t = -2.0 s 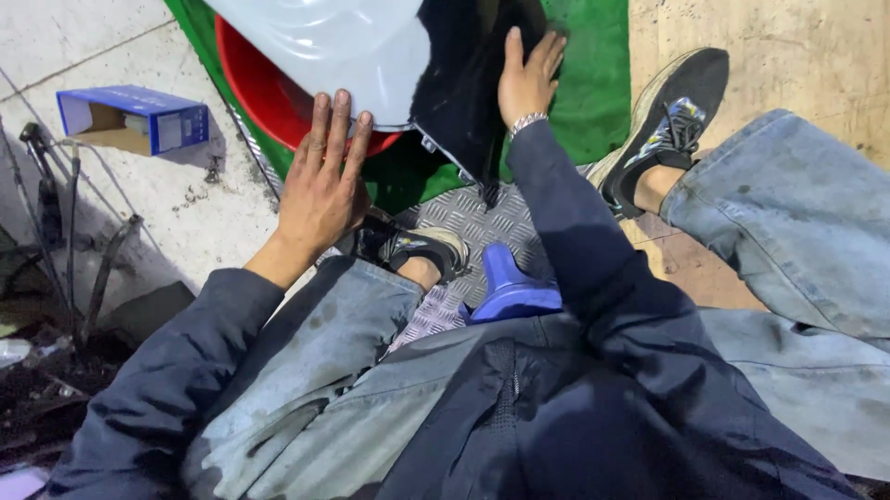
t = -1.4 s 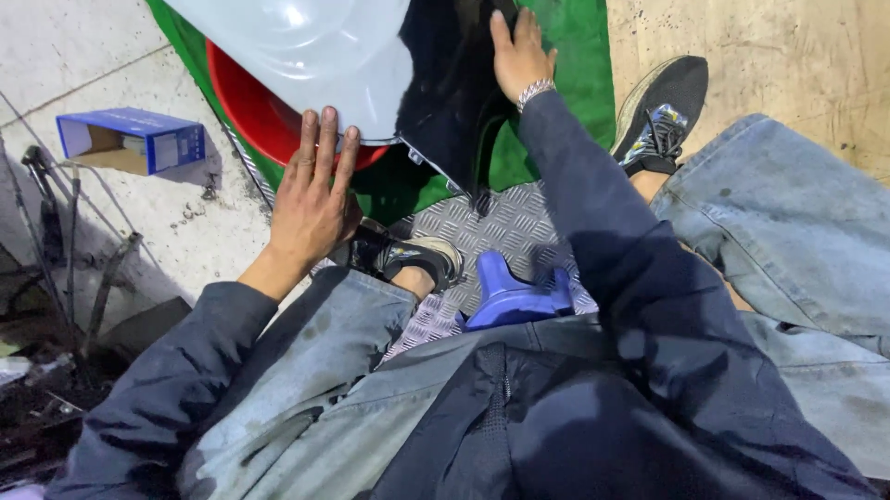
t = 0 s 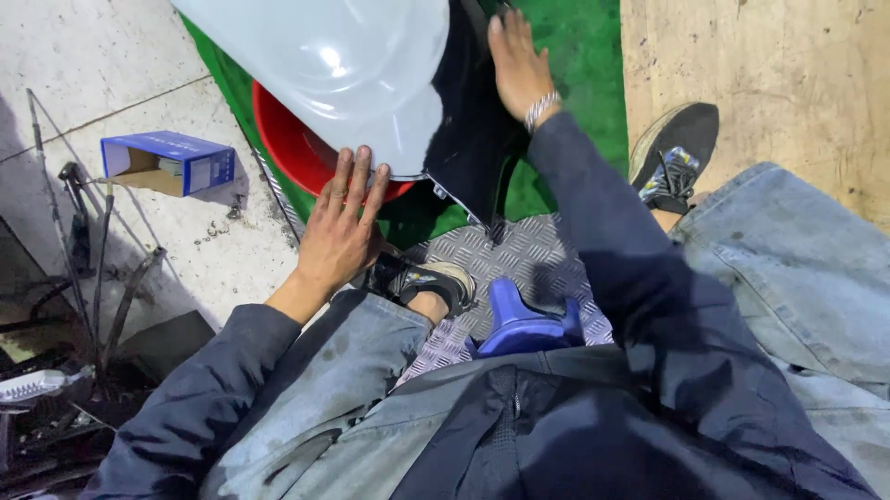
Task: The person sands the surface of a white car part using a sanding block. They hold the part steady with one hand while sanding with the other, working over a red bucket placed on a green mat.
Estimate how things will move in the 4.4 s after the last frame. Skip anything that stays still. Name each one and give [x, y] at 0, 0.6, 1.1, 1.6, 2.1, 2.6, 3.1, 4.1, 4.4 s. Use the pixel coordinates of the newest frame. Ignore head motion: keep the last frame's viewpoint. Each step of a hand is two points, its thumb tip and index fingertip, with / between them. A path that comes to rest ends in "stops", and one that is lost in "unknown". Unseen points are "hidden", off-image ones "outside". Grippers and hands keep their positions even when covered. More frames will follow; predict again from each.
white and black plastic body panel: [403, 69] [402, 73] [395, 66] [399, 75] [397, 77] [390, 76] [390, 76] [377, 86] [390, 56]
small gray sandpaper piece: [510, 28] [529, 57] [518, 91] [529, 92] [511, 104] [481, 113] [463, 81] [447, 128] [515, 65]
left hand: [377, 223]/[385, 164] [377, 223]/[386, 169] [371, 227]/[377, 167] [372, 229]/[387, 171] [363, 228]/[384, 172] [369, 239]/[376, 176] [371, 239]/[379, 179] [365, 242]/[376, 187] [347, 203]/[341, 181]
right hand: [492, 37]/[506, 13] [516, 55]/[531, 40] [487, 105]/[516, 77] [504, 98]/[520, 76] [478, 125]/[488, 97] [452, 140]/[475, 101] [423, 135]/[454, 73] [411, 181]/[438, 128] [491, 68]/[510, 46]

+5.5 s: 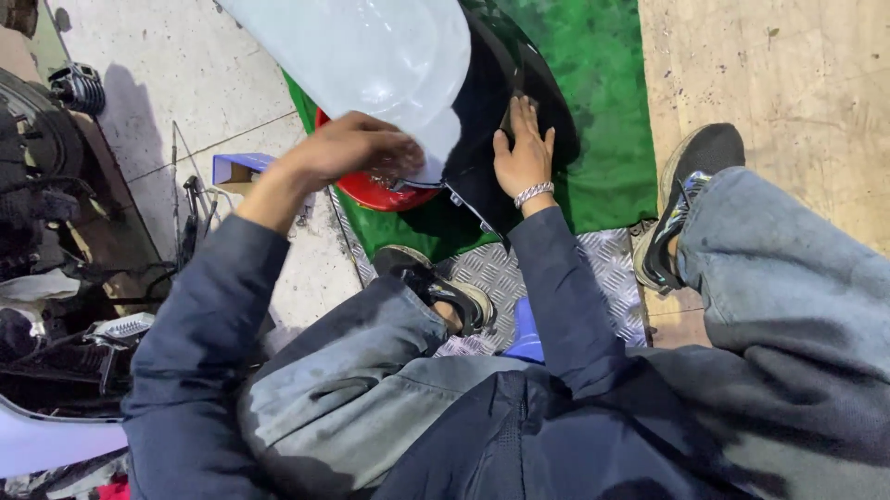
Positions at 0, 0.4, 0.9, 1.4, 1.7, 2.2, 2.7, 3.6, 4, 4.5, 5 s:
white and black plastic body panel: [423, 76] [424, 80] [427, 81] [427, 76] [421, 79] [434, 77] [419, 85] [406, 68] [415, 75] [424, 72] [434, 79]
small gray sandpaper piece: [521, 112] [519, 115] [510, 64] [548, 100] [541, 103] [524, 101] [534, 107] [526, 133] [526, 140] [504, 75] [521, 36]
left hand: [409, 137]/[417, 150] [358, 123]/[364, 134] [384, 138]/[373, 129] [408, 176]/[413, 167] [368, 170]/[365, 183] [464, 108]/[473, 128] [468, 194]/[493, 156] [518, 68]/[532, 38] [542, 128]/[553, 113] [451, 124]/[453, 74] [465, 160]/[482, 107]
right hand: [499, 134]/[515, 98] [493, 140]/[517, 105] [480, 84]/[507, 52] [519, 115]/[546, 90] [513, 120]/[539, 91] [518, 123]/[522, 87] [533, 128]/[534, 98] [479, 155]/[523, 134] [476, 159]/[522, 136] [471, 111]/[493, 67] [502, 45]/[518, 23]

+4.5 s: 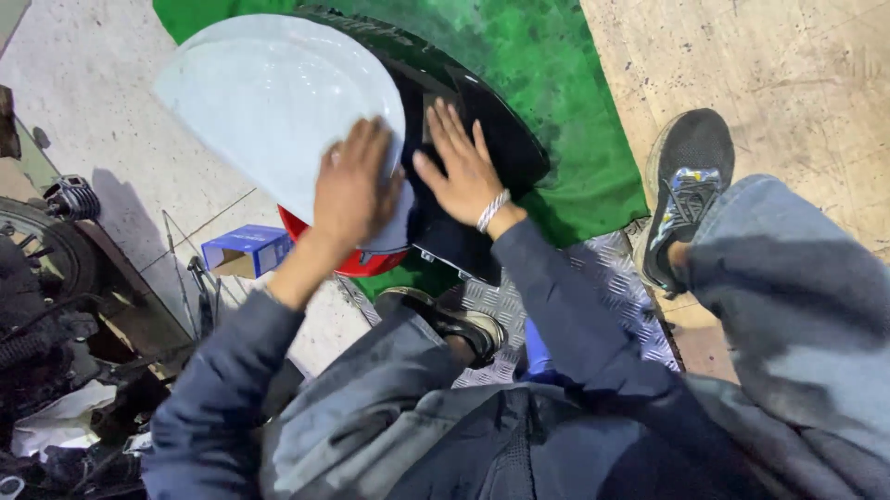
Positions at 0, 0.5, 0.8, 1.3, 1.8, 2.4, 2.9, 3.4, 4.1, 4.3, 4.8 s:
white and black plastic body panel: [362, 132] [376, 133] [366, 129] [371, 124] [383, 133] [333, 149] [344, 161] [352, 194] [392, 164] [393, 168] [395, 183]
small gray sandpaper piece: [441, 115] [453, 70] [402, 201] [428, 157] [445, 171] [433, 197] [468, 172] [435, 242] [458, 217] [445, 224] [449, 232]
left hand: [399, 175]/[389, 128] [422, 204]/[424, 152] [361, 180]/[353, 146] [373, 224]/[368, 167] [379, 225]/[380, 171] [369, 234]/[359, 180] [383, 236]/[378, 183] [436, 277]/[441, 240] [465, 272]/[460, 223] [452, 274]/[447, 228] [462, 280]/[456, 232]
right hand: [417, 157]/[430, 109] [436, 83]/[448, 57] [373, 252]/[391, 216] [392, 208]/[414, 155] [408, 216]/[436, 166] [404, 237]/[433, 186] [429, 189]/[474, 152] [423, 147]/[376, 111] [420, 159]/[386, 139] [418, 156]/[385, 136] [415, 176]/[382, 151]

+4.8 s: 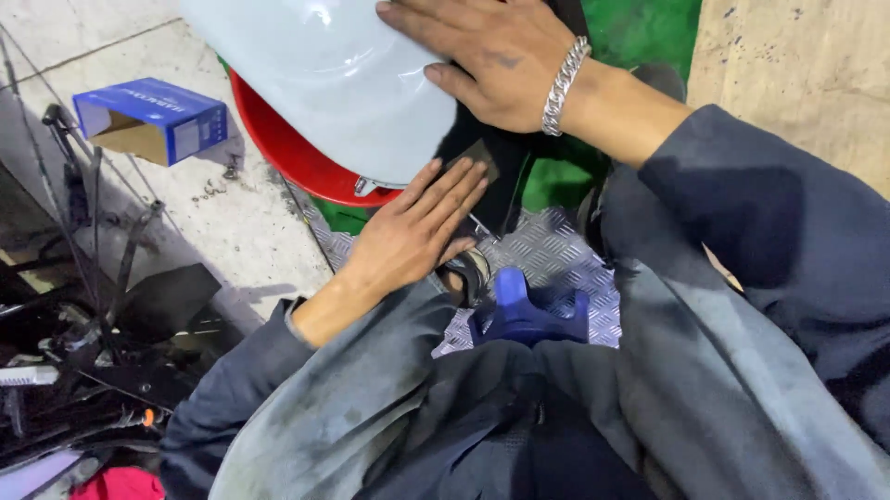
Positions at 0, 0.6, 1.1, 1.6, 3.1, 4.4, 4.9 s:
white and black plastic body panel: [403, 69] [403, 59] [402, 67] [403, 71] [415, 65] [388, 57] [400, 52]
small gray sandpaper piece: [474, 165] [505, 128] [500, 137] [474, 124] [483, 111] [476, 55] [477, 120]
left hand: [481, 239]/[486, 170] [515, 212]/[513, 133] [504, 223]/[505, 146] [486, 211]/[483, 136] [490, 198]/[492, 122] [369, 133]/[294, 116] [387, 167]/[315, 138]
right hand: [439, 62]/outside [430, 36]/[416, 5] [438, 46]/[424, 15] [442, 49]/[432, 23] [451, 45]/[439, 14] [481, 151]/[460, 69] [482, 213]/[460, 142]

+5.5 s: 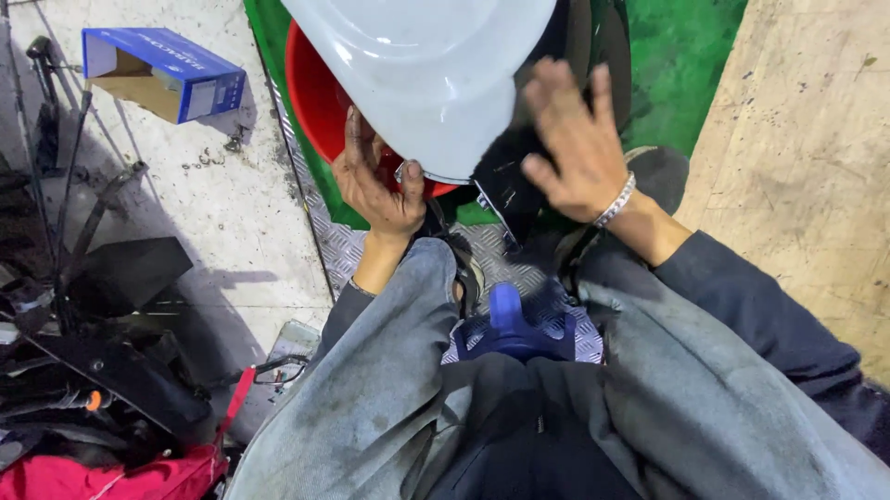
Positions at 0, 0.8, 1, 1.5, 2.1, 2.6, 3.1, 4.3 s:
white and black plastic body panel: [466, 67] [465, 76] [468, 77] [466, 82] [468, 81] [469, 88] stops
small gray sandpaper piece: [545, 83] [500, 145] [565, 65] [504, 152] [497, 161] [551, 92] [507, 164] [540, 118]
right hand: [511, 181]/[511, 108] [503, 207]/[492, 138] [515, 173]/[527, 84] [508, 215]/[492, 155] [504, 230]/[490, 164] [518, 187]/[517, 117] [517, 229]/[494, 174] [519, 206]/[512, 142]

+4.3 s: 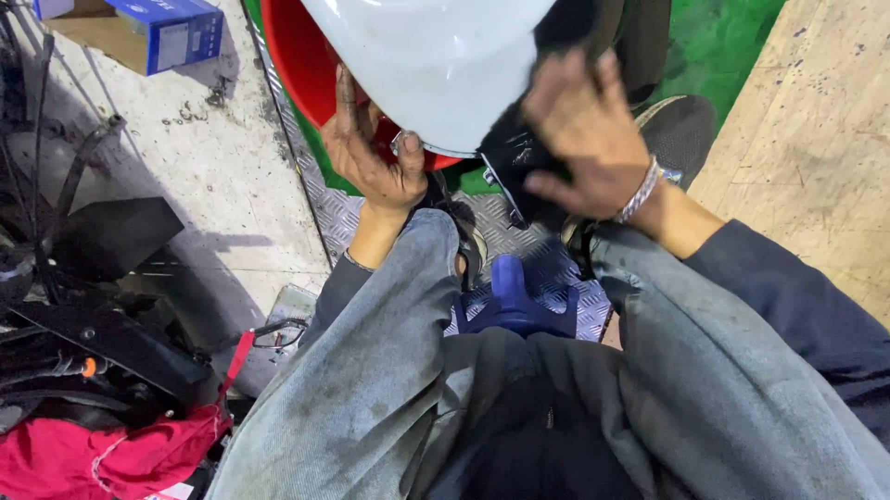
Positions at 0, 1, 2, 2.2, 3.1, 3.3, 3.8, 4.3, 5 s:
small gray sandpaper piece: [553, 81] [555, 107] [544, 107] [523, 112] [520, 119] [539, 112] [528, 117] [525, 119] [551, 76]
right hand: [525, 180]/[521, 108] [557, 159]/[528, 121] [555, 162]/[518, 129] [544, 161]/[508, 131] [540, 168]/[503, 135] [552, 162]/[516, 130] [542, 168]/[504, 138] [541, 170]/[503, 139] [556, 100]/[571, 5]

